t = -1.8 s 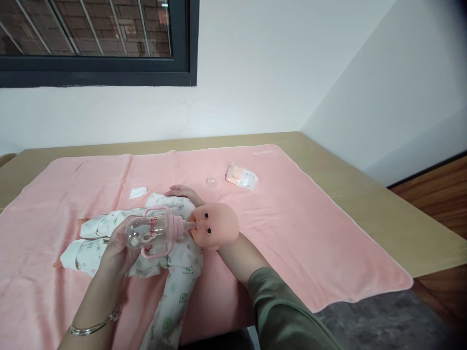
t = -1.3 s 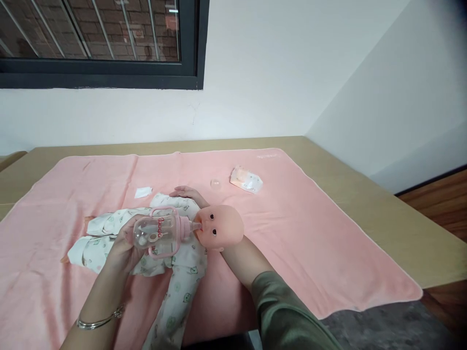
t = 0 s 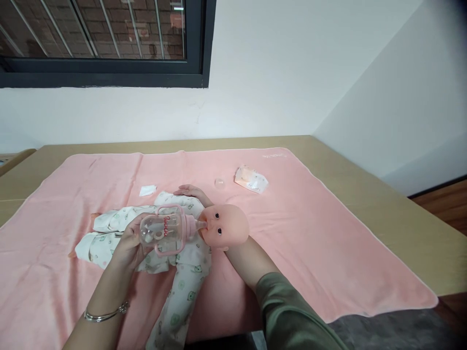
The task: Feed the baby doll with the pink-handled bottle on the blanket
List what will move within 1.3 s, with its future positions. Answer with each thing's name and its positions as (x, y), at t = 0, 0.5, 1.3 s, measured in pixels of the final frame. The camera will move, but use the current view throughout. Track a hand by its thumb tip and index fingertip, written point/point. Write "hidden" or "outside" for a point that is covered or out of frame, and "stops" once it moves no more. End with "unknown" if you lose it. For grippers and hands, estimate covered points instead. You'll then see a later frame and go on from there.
right hand: (183, 221)/(180, 198) (183, 218)/(180, 196) (178, 212)/(176, 198)

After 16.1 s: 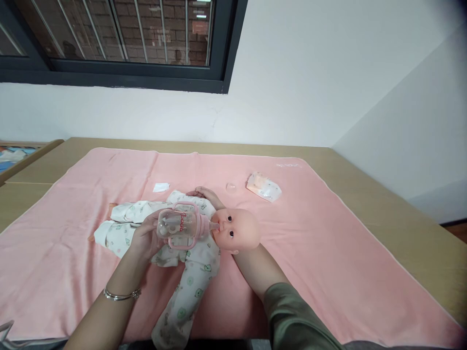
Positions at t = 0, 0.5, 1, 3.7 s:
right hand: (194, 205)/(193, 193) (192, 200)/(191, 190) (198, 215)/(197, 193) unknown

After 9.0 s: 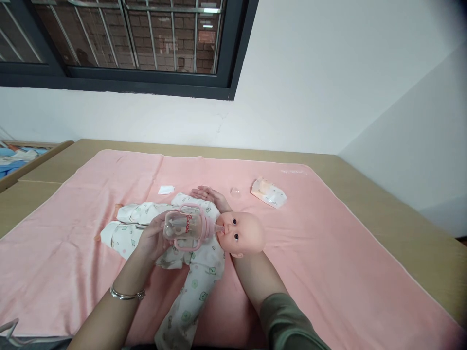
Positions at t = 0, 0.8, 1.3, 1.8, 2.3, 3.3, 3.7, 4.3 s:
right hand: (207, 201)/(200, 196) (209, 212)/(204, 190) (207, 213)/(203, 189) (206, 209)/(202, 189) (205, 213)/(202, 189) (207, 213)/(204, 190) (205, 203)/(201, 190) (213, 224)/(208, 189)

